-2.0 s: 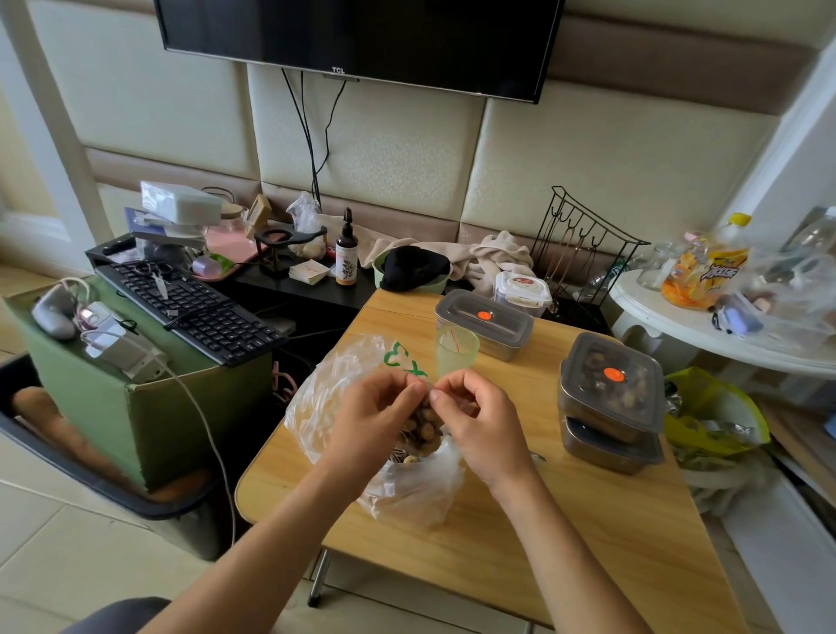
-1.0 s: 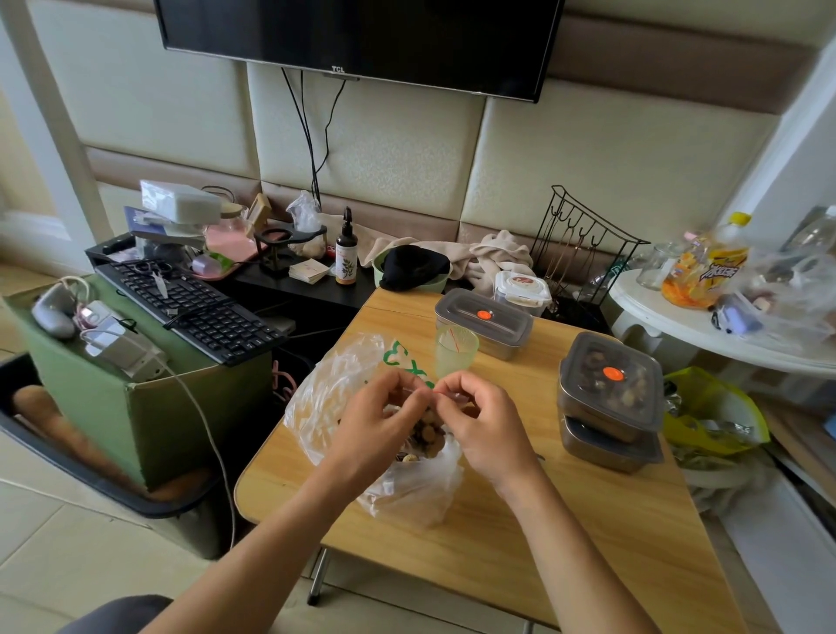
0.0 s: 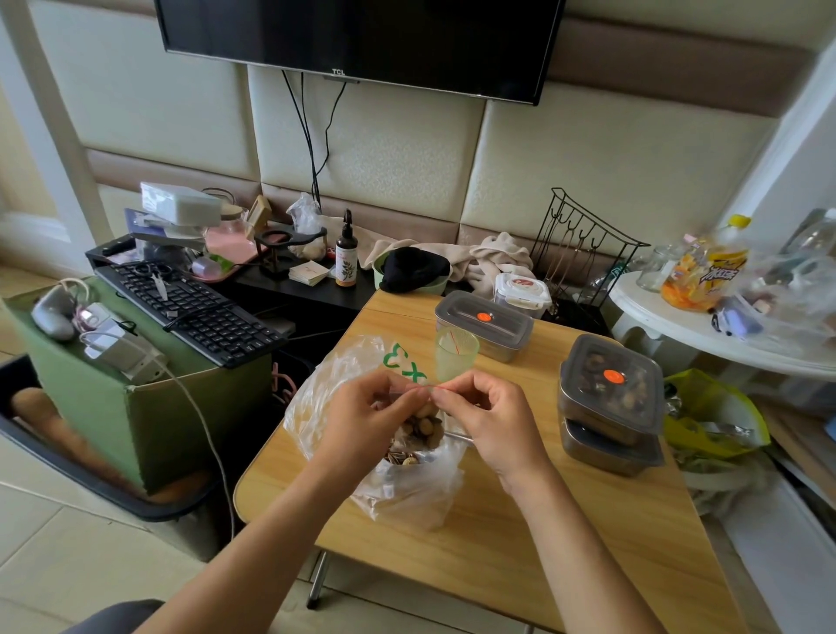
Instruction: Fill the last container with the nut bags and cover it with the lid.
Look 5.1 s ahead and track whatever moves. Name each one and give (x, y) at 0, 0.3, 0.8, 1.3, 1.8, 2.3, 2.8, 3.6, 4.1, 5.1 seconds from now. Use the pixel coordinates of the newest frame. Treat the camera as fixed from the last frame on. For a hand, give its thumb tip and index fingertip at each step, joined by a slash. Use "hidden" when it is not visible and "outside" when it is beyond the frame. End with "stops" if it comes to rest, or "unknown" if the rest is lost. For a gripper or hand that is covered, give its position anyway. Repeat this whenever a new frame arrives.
small clear zip bag for nuts: (422, 424) (421, 413) (404, 384) (402, 381) (395, 420) (415, 468) (437, 513) (435, 513) (431, 511) (528, 472)
rectangular steel container: (485, 336) (485, 336) (485, 336) (480, 329) (503, 277) (515, 488) (538, 528) (533, 523) (536, 521) (544, 513)
translucent gray lid with orange valve: (485, 318) (485, 318) (485, 318) (480, 314) (503, 266) (519, 470) (541, 510) (539, 501) (545, 492) (614, 374)
left hand: (425, 391)/(421, 398) (422, 380)/(435, 384) (393, 349)/(406, 374) (388, 345)/(400, 375) (393, 370)/(404, 398) (444, 427)/(441, 436) (473, 483)/(473, 448) (479, 478)/(481, 444) (484, 467)/(494, 462) (532, 445)/(528, 452)
right hand: (434, 391)/(436, 395) (444, 383)/(440, 384) (501, 355)/(493, 351) (502, 344)/(506, 344) (557, 310)/(547, 312) (595, 511)/(583, 509) (613, 508)/(629, 531) (571, 457)/(603, 456) (597, 447)/(612, 446) (608, 412)/(608, 410)

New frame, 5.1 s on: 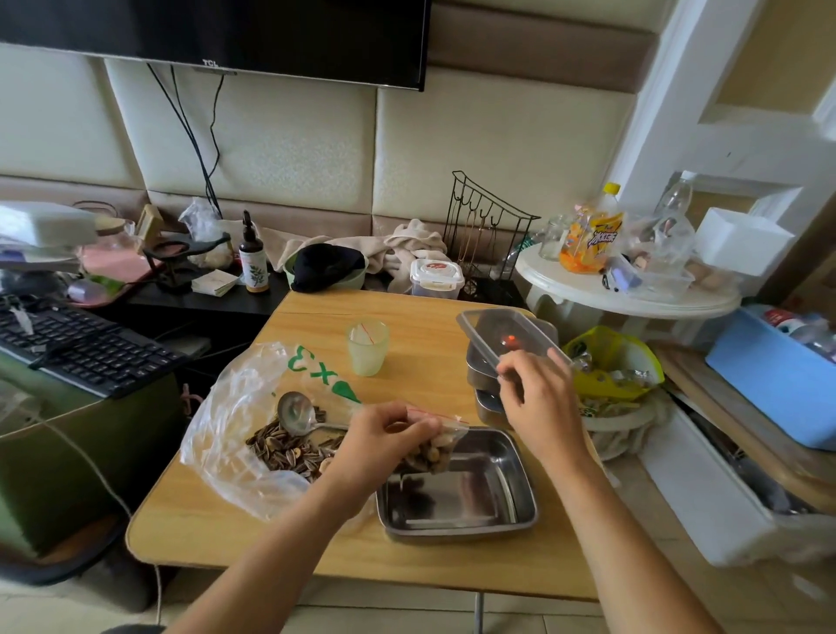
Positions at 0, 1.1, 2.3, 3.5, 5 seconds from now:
small clear zip bag for nuts: (432, 447) (417, 484) (345, 451) stops
small clear zip bag for nuts: (367, 342) (367, 342) (362, 344) (332, 348) (309, 400)
left hand: (435, 420)/(434, 428) (379, 448)/(399, 427) (291, 402)/(310, 400) (302, 343)/(316, 348) (301, 388)/(307, 402)
right hand: (508, 377)/(506, 375) (417, 499)/(409, 444) (365, 344)/(352, 326) (343, 334)/(341, 340) (306, 395)/(307, 401)

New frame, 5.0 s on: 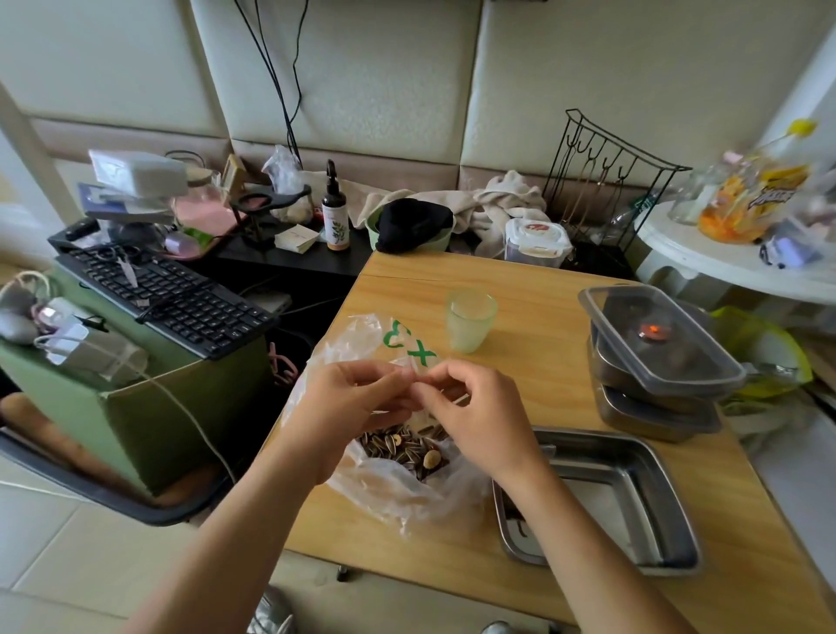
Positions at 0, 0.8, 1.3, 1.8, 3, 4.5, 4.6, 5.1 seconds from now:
small clear zip bag for nuts: (413, 386) (415, 400) (420, 408) (427, 383) (400, 387) (366, 396) (390, 435) (440, 448)
long metal spoon: hidden hidden hidden hidden hidden (451, 396) (442, 395) (446, 369)
large plastic bag of nuts with green print: (389, 429) (389, 429) (389, 429) (389, 429) (389, 429) (389, 429) (389, 429) (375, 410)
left hand: (409, 375)/(412, 389) (404, 380)/(409, 392) (405, 389)/(407, 399) (437, 436)/(437, 353) (437, 412)/(411, 380) (387, 400)/(376, 388) (417, 451)/(410, 434) (439, 446)/(450, 431)
right hand: (414, 383)/(415, 390) (419, 381)/(421, 387) (421, 394)/(424, 395) (435, 384)/(442, 378) (424, 389)/(399, 369) (500, 386)/(502, 373) (501, 376)/(499, 364) (496, 330)/(482, 336)

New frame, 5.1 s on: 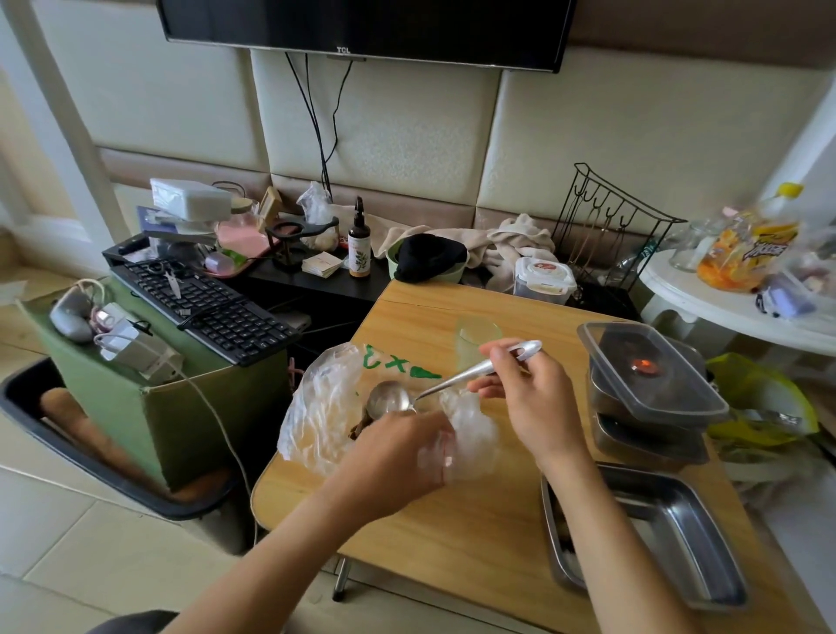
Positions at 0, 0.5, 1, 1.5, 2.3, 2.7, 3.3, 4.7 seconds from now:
small clear zip bag for nuts: (441, 451) (456, 472) (345, 377) (383, 386) (402, 385) (412, 419) (419, 404) (426, 401)
long metal spoon: (451, 380) (470, 371) (512, 370) (500, 401) (504, 388) (511, 382) (522, 378) (486, 358)
large plastic bag of nuts with green print: (385, 416) (417, 435) (426, 445) (437, 451) (426, 440) (414, 436) stops
left hand: (441, 453)/(452, 440) (484, 502)/(483, 468) (351, 374)/(340, 367) (400, 407)/(379, 392) (421, 390)/(396, 375) (422, 421)/(399, 407) (430, 407)/(409, 400) (443, 405)/(420, 386)
right hand: (497, 351)/(485, 356) (518, 341)/(502, 347) (559, 324)/(542, 334) (540, 340)/(521, 358) (560, 347)/(539, 360) (573, 343)/(551, 355) (591, 340)/(565, 352) (526, 326)/(507, 336)

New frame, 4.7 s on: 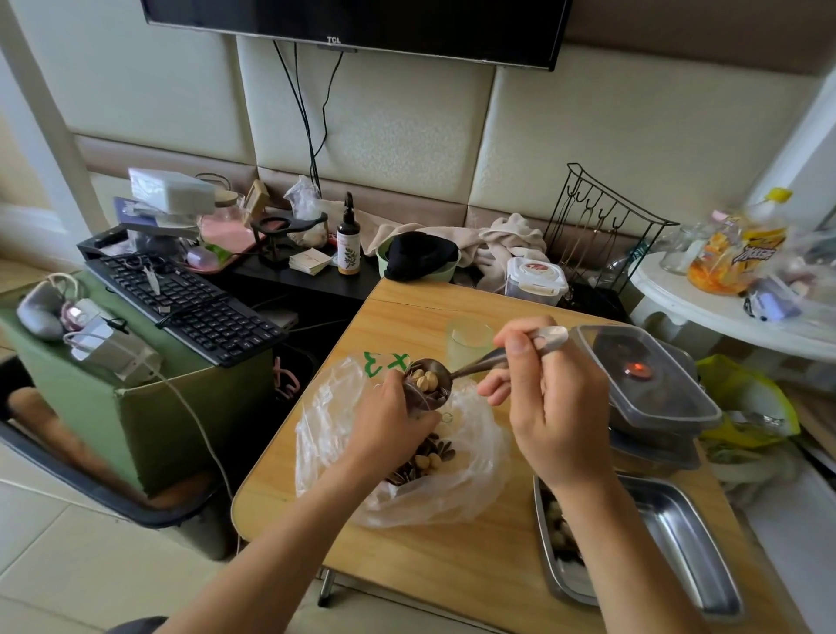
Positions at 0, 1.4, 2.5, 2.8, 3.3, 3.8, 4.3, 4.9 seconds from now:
small clear zip bag for nuts: (417, 405) (419, 404) (370, 396) (378, 372) (379, 374) (405, 403) (420, 409) (409, 411)
long metal spoon: (481, 363) (480, 371) (472, 400) (479, 402) (498, 397) (513, 383) (506, 370) (495, 375)
large plastic bag of nuts with green print: (402, 442) (402, 442) (413, 443) (421, 445) (420, 434) (391, 438) stops
left hand: (434, 409)/(410, 390) (440, 402)/(420, 372) (390, 398)/(332, 363) (368, 381)/(365, 395) (409, 371)/(374, 335) (428, 412)/(387, 342) (437, 415)/(402, 334) (434, 421)/(405, 420)
right hand: (523, 331)/(503, 341) (526, 355)/(499, 358) (495, 355)/(488, 369) (497, 342)/(501, 361) (543, 353)/(530, 366) (598, 346)/(566, 359) (566, 332)/(541, 339) (541, 343)/(524, 347)

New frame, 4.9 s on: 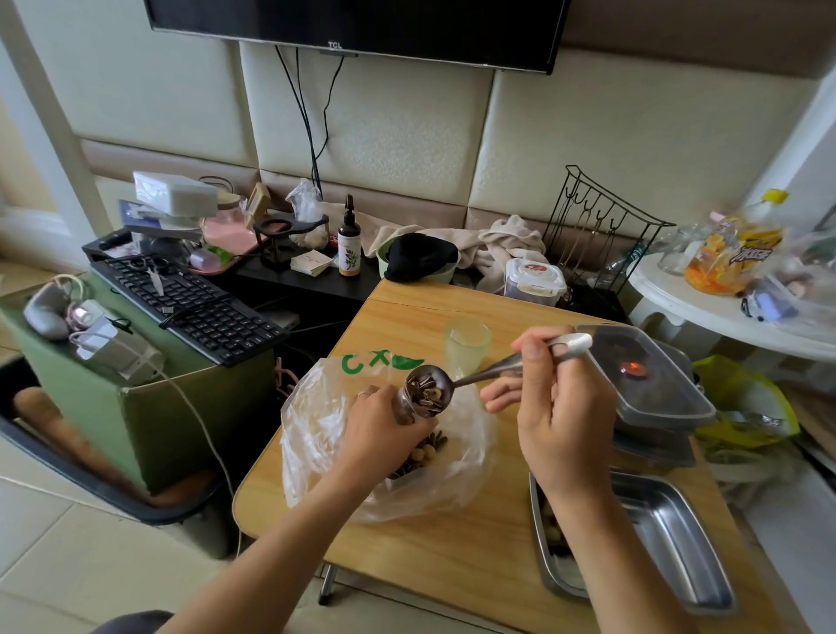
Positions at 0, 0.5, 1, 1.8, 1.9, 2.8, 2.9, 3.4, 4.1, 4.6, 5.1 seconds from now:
small clear zip bag for nuts: (408, 409) (413, 406) (406, 396) (398, 398) (392, 391) (372, 390) (383, 382) (373, 386) (403, 406) (414, 395) (414, 396)
long metal spoon: (490, 373) (501, 371) (464, 368) (460, 370) (486, 359) (459, 424) (460, 422) (490, 404) (535, 373) (471, 366) (464, 367)
large plastic bag of nuts with green print: (388, 438) (388, 438) (388, 438) (388, 438) (388, 438) (405, 440) (405, 441) (398, 428) (382, 424) stops
left hand: (432, 419)/(404, 418) (440, 417)/(416, 397) (441, 397)/(414, 392) (416, 406)/(400, 397) (409, 394)/(402, 393) (377, 390)/(370, 412) (398, 379)/(385, 400) (378, 377)/(374, 386) (421, 413)/(406, 413) (441, 398)/(422, 393) (438, 392)/(412, 392)
right hand: (534, 340)/(518, 345) (560, 332)/(538, 341) (499, 362)/(485, 358) (494, 369)/(478, 366) (530, 352)/(511, 349) (476, 349)/(476, 360) (482, 347)/(479, 359) (539, 352)/(520, 374) (608, 334)/(575, 349) (509, 345)/(493, 355) (499, 361)/(485, 357)

